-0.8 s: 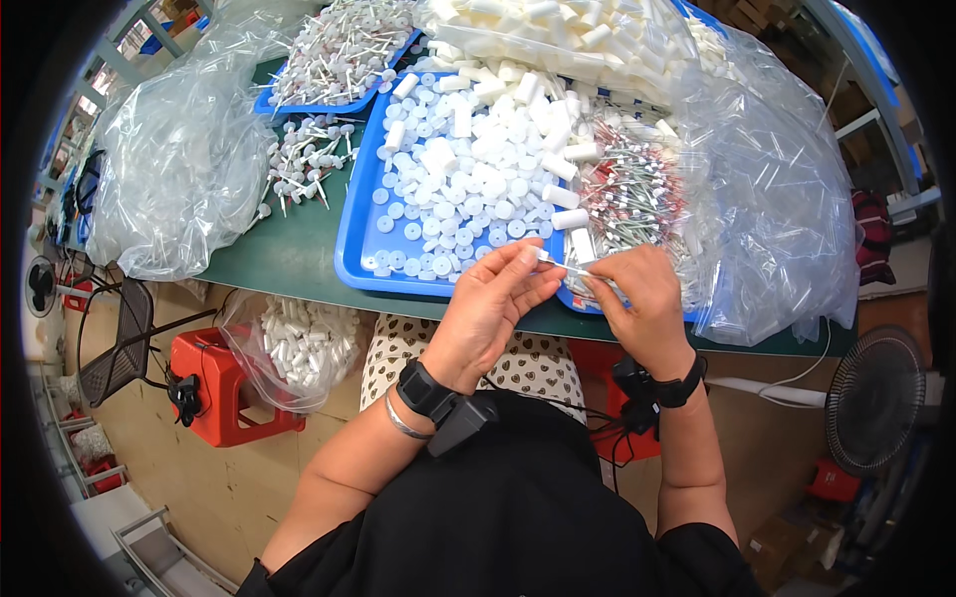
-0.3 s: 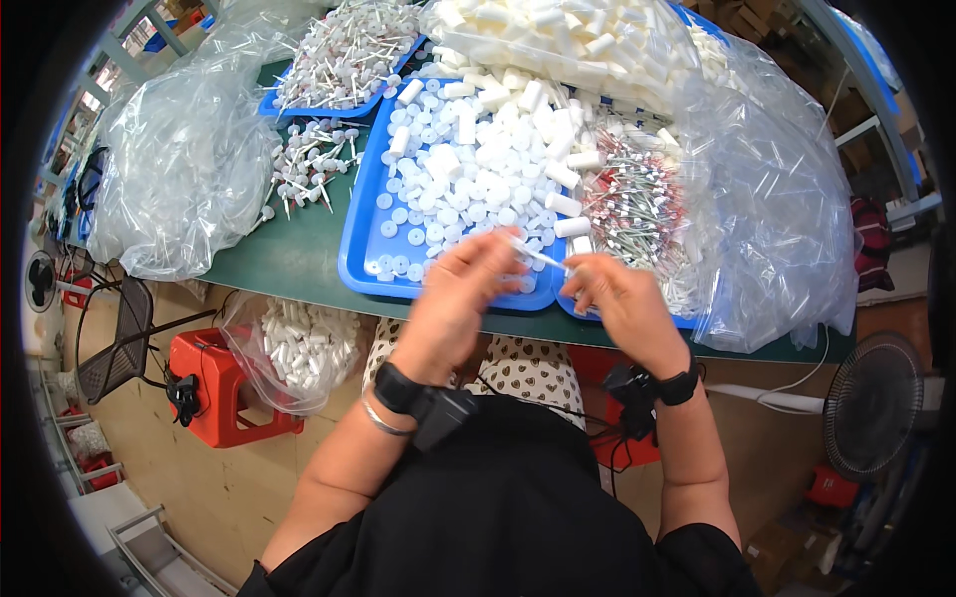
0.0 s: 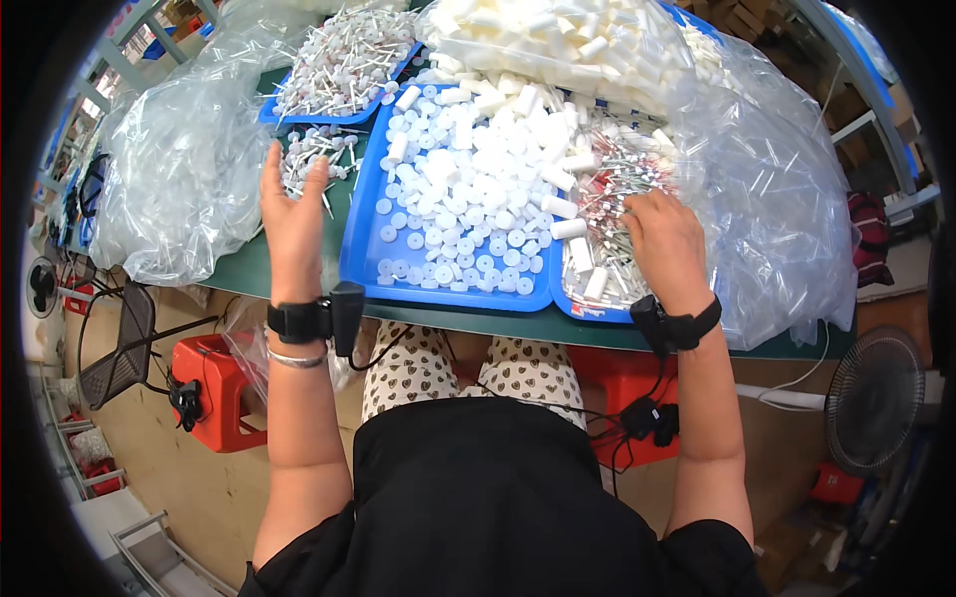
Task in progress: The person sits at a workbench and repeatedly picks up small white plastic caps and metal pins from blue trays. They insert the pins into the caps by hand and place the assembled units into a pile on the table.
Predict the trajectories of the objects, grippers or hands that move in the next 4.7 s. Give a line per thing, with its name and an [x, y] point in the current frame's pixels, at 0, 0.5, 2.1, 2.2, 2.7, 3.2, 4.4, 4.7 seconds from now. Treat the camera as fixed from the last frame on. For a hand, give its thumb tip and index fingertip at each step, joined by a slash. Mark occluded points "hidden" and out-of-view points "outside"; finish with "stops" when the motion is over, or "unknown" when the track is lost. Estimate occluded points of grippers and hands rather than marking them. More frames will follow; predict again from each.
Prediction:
left hand: [327, 161]/[309, 146] [491, 261]/[500, 244] [508, 262]/[542, 268] [508, 262]/[541, 268] [505, 262]/[539, 268] [521, 273]/[542, 271] [523, 271]/[544, 270] [529, 273]/[552, 276]
right hand: [630, 217]/[632, 210] [635, 220]/[638, 217] [579, 308]/[587, 307] [578, 310]/[587, 309] [574, 309]/[581, 308] stops

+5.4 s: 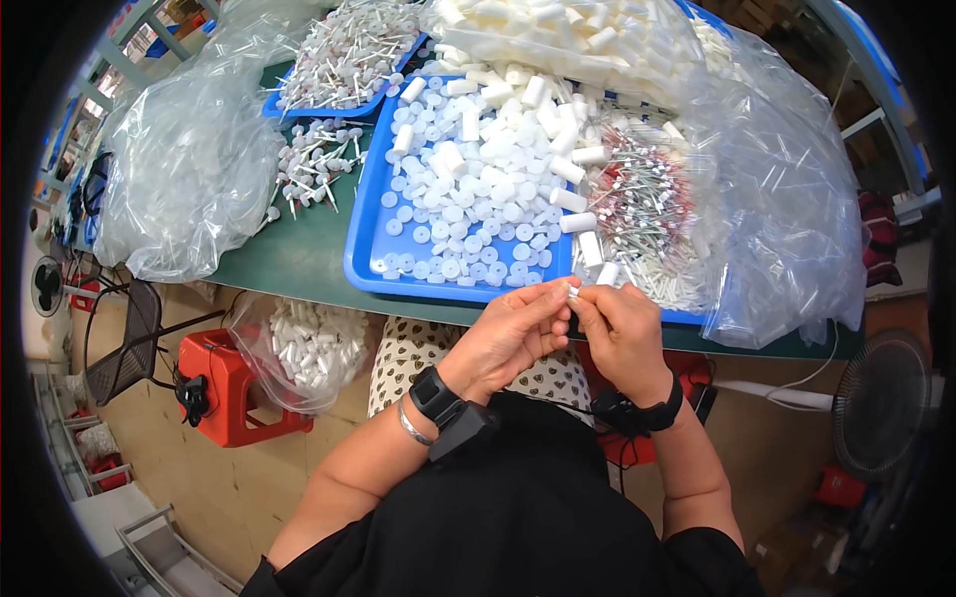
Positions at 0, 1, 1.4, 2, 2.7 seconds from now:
round white plastic cap: [571, 290] [539, 266] [537, 263] [560, 261] [565, 261]
metal pin with white tip: [575, 294] [564, 280] [562, 277] [584, 270] [589, 272]
left hand: [559, 286]/[578, 287] [527, 260]/[545, 256] [523, 255]/[539, 252] [543, 249]/[563, 248] [548, 252]/[566, 249]
right hand: [576, 303]/[578, 303] [633, 285]/[634, 291] [637, 283]/[636, 288] [643, 280]/[645, 275] [612, 286]/[609, 277]

